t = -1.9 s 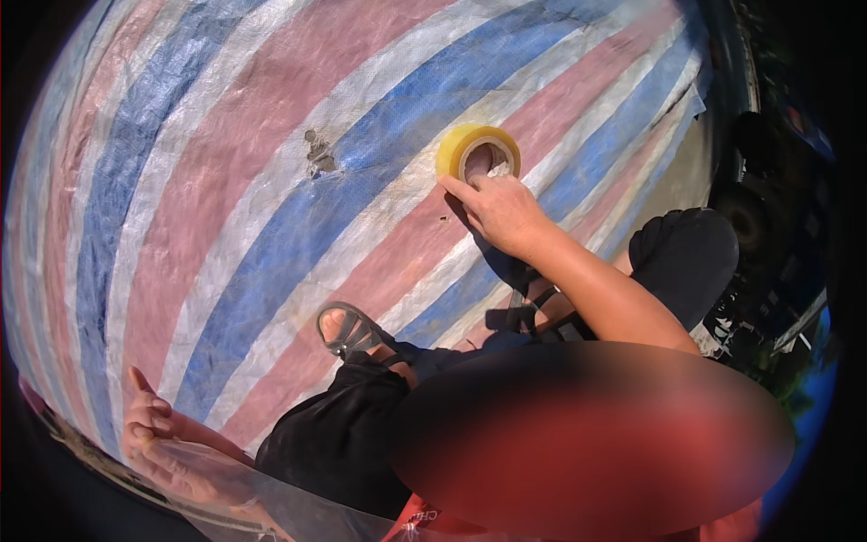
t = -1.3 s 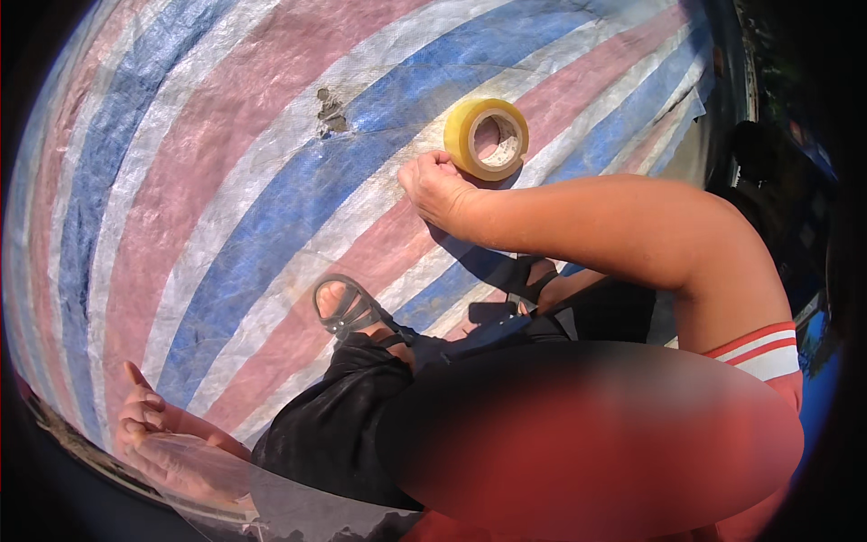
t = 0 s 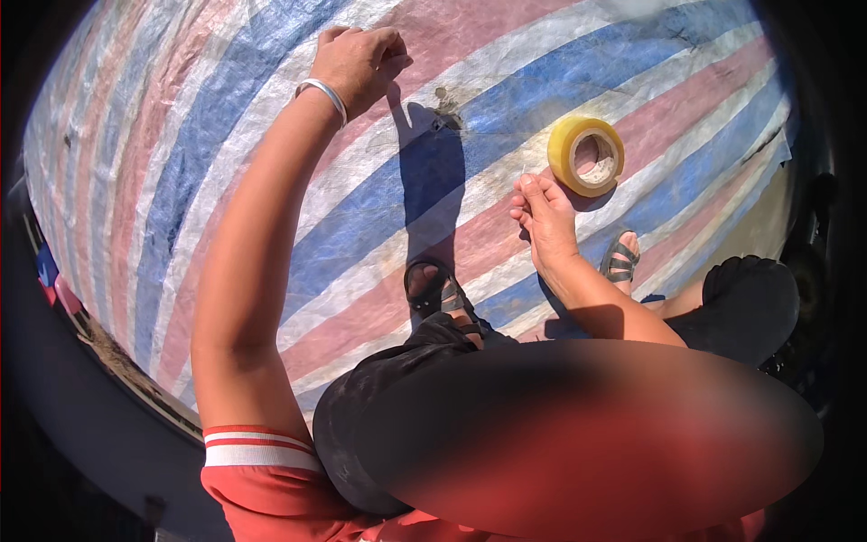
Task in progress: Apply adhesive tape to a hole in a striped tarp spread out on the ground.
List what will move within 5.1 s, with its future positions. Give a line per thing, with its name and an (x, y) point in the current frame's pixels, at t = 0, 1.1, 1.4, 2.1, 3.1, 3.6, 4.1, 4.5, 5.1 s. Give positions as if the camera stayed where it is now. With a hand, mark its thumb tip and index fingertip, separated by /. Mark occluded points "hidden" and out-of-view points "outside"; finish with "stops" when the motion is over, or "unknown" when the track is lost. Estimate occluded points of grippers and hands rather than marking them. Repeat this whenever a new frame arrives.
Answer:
yellowish tape roll: (585, 154) (585, 154) (585, 154) (585, 154) (585, 154) (584, 150) (586, 150) (560, 163) (547, 181)
clear tape strip: (463, 119) (454, 123) (450, 123) (472, 169) (458, 135) hidden hidden hidden hidden
left hand: (405, 62)/(397, 58) (430, 43)/(433, 27) (418, 33)/(424, 12) (463, 154)/(466, 85) (503, 245)/(512, 197) (516, 214)/(515, 160) (519, 201)/(519, 185) (535, 177)/(528, 136) (496, 194)/(491, 188)
right hand: (525, 177)/(521, 181) (471, 190)/(469, 202) (467, 194)/(466, 205) (488, 225)/(487, 238) (522, 279)/(537, 292) (567, 184)/(590, 170) (571, 187)/(587, 179) (556, 204)/(570, 192) (527, 210)/(556, 196)

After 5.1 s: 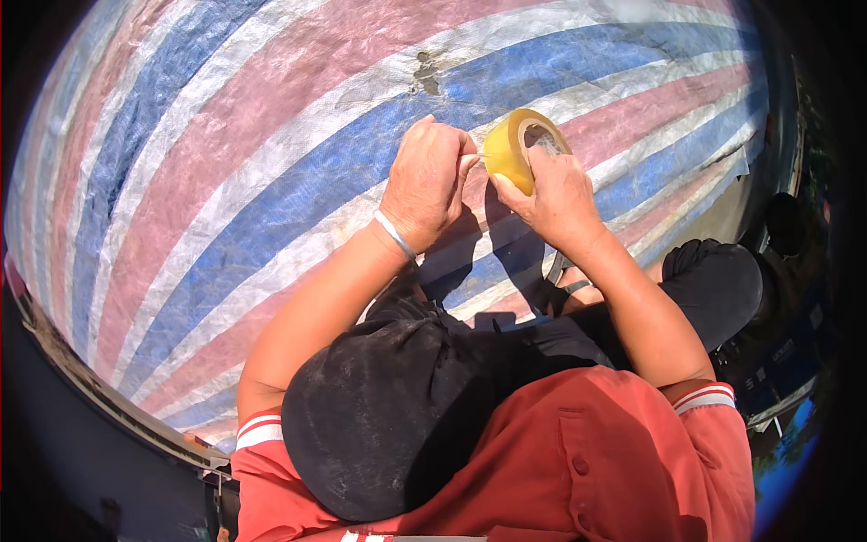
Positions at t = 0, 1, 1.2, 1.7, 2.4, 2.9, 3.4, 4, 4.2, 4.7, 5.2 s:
yellowish tape roll: (526, 150) (564, 199) (637, 270) (628, 271) (587, 183) (552, 171) (544, 162) stops
clear tape strip: hidden (343, 271) hidden hidden hidden (221, 447) (198, 441) (413, 136) (428, 94) (430, 74) (429, 77)
left hand: (471, 159)/(468, 151) (147, 310)/(150, 306) (196, 444)/(168, 404) (184, 415)/(142, 404) (102, 423)/(106, 401) (117, 368)/(127, 372) (130, 379)/(135, 371) (295, 152)/(292, 156) (352, 83)/(345, 91) (356, 58)/(346, 67) (364, 60)/(347, 60)
right hand: (498, 181)/(527, 170) (561, 254)/(542, 208) (625, 407)/(612, 424) (622, 430)/(627, 442) (594, 194)/(590, 174) (537, 209)/(522, 183) (502, 332)/(496, 271) (525, 119)/(503, 118) (511, 91)/(499, 98) (499, 74)/(504, 81) (486, 70)/(495, 84)

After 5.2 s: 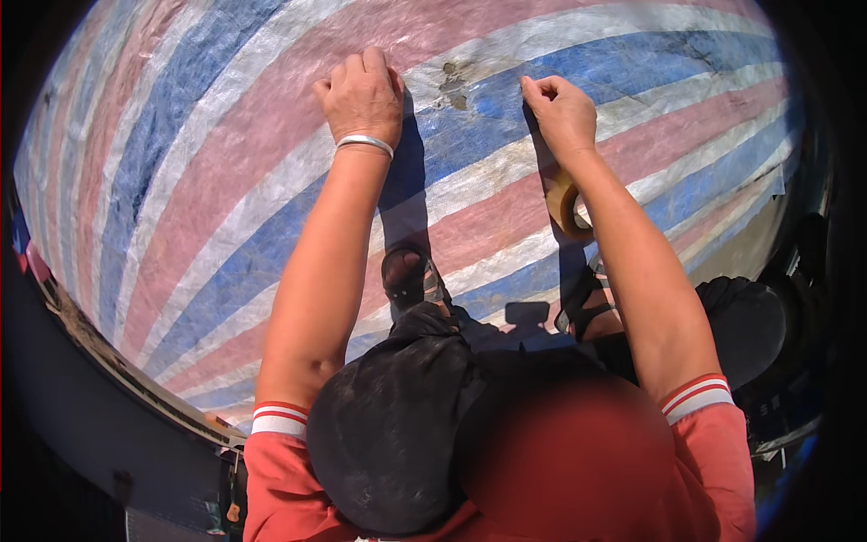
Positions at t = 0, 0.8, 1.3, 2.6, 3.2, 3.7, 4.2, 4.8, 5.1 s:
yellowish tape roll: (570, 205) (570, 205) (570, 205) (544, 216) (512, 233) (515, 238) (515, 241) (527, 222) (532, 214)
left hand: (392, 68)/(374, 68) (546, 135)/(541, 61) (515, 148)/(507, 90) (551, 246)/(574, 179) (526, 251)/(534, 193) (510, 248)/(514, 202) (509, 250)/(522, 206) (517, 221)/(512, 206) (508, 215)/(499, 207)
right hand: (523, 81)/(533, 95) (600, 133)/(603, 153) (602, 153)/(602, 171) (547, 265)/(560, 240) (526, 279)/(534, 245) (530, 275)/(526, 236) (525, 272)/(524, 242) (512, 254)/(535, 240) (508, 237)/(537, 226)

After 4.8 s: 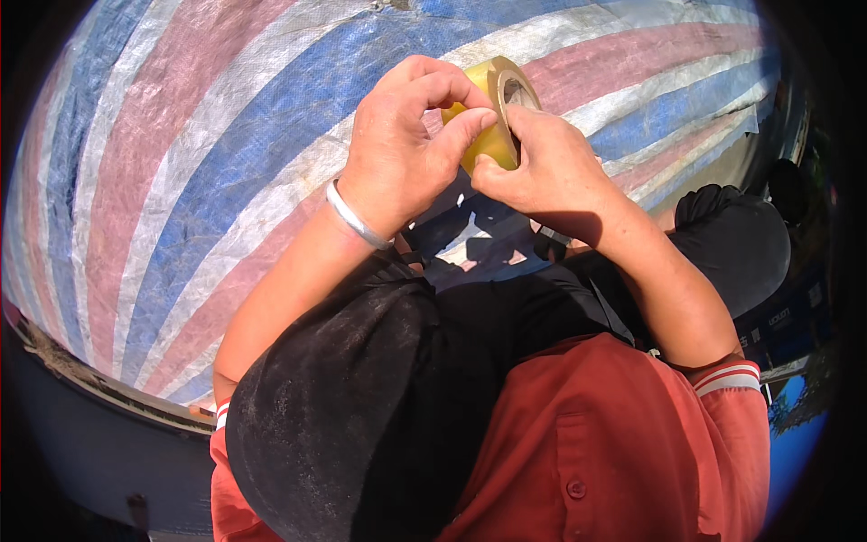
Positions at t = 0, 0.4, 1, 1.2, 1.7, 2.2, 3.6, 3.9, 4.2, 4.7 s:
yellowish tape roll: (496, 114) (499, 107) (459, 110) (457, 97) (522, 83) (567, 113) (594, 105) (546, 90) (526, 98) (526, 98)
clear tape strip: hidden hidden hidden hidden outside (513, 10) (234, 475) (286, 482) (322, 480) (315, 472)
left hand: (481, 120)/(473, 102) (468, 113)/(456, 104) (430, 81)/(426, 73) (417, 60)/(411, 58) (384, 31)/(377, 38) (397, 23)/(389, 28) unknown
right hand: (478, 161)/(503, 146) (471, 142)/(503, 132) (441, 169)/(459, 133) (450, 149)/(465, 114) (507, 93)/(521, 29) (551, 106)/(544, 58) (599, 126)/(588, 103) (521, 130)/(502, 95) (491, 131)/(489, 119) (435, 389)/(428, 303)

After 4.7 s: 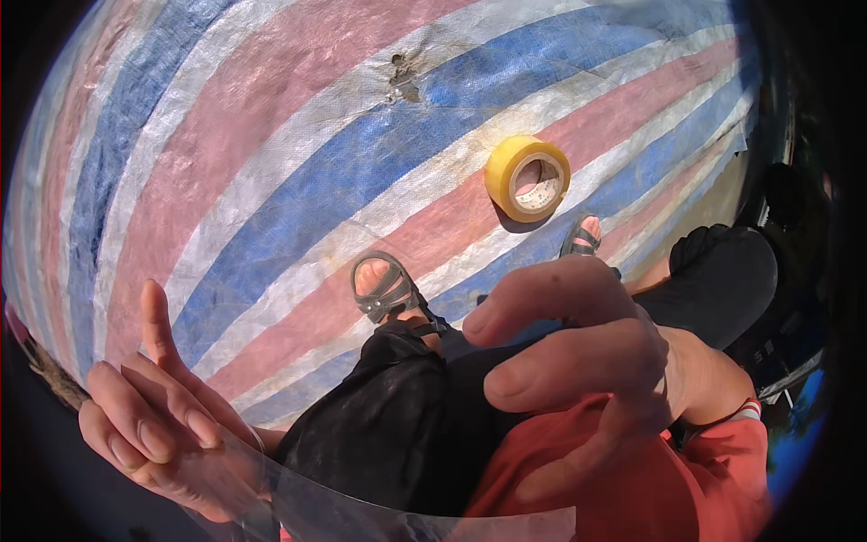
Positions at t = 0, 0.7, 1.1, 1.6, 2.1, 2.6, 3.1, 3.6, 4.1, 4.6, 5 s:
clear tape strip: (352, 519) (397, 103) (400, 96) (413, 94) (413, 94) hidden hidden hidden hidden hidden hidden
left hand: (146, 457)/(156, 465) (347, 105)/(333, 104) (358, 110)/(342, 103) (419, 128)/(383, 76) (480, 162)/(485, 112) (443, 60)/outside (431, 138)/(425, 86) (476, 206)/(495, 155) (439, 178)/(391, 110) (479, 249)/(484, 199) (454, 213)/(447, 159)
right hand: (459, 451)/(453, 398) (462, 79)/(462, 82) (453, 85)/(464, 76) (538, 82)/(549, 70) (526, 112)/(526, 105) (537, 127)/(536, 118) (516, 221)/(533, 197) (505, 223)/(517, 200) stops

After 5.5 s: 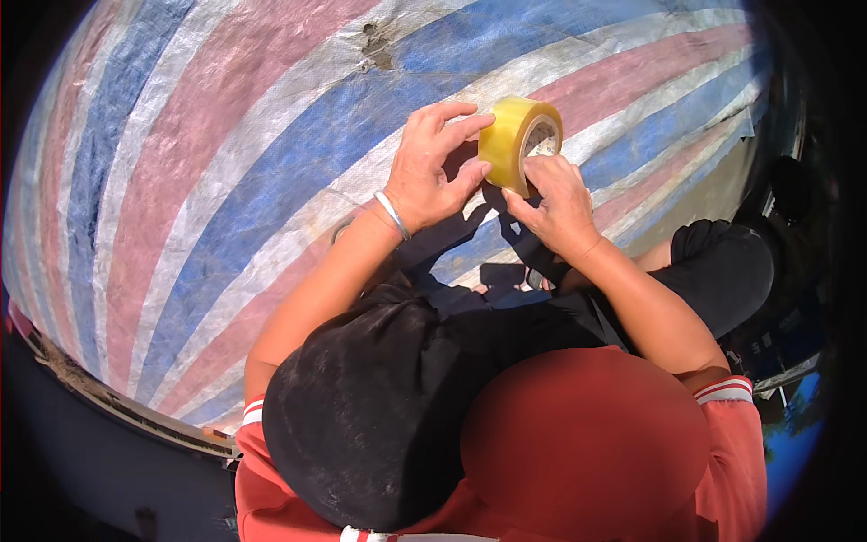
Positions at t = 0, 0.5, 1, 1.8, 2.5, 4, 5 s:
yellowish tape roll: (520, 144) (490, 127) (471, 95) (473, 99) (480, 104) (477, 108) (458, 83)
left hand: (482, 162)/(485, 120) (469, 143)/(476, 121) (436, 97)/(439, 83) (434, 104)/(440, 87) (443, 105)/(440, 96) (428, 121)/(433, 103) (412, 118)/(415, 60)
right hand: (510, 193)/(523, 175) (485, 183)/(502, 166) (464, 152)/(485, 134) (466, 156)/(487, 138) (470, 158)/(489, 140) (466, 166)/(484, 145) (463, 144)/(482, 125)

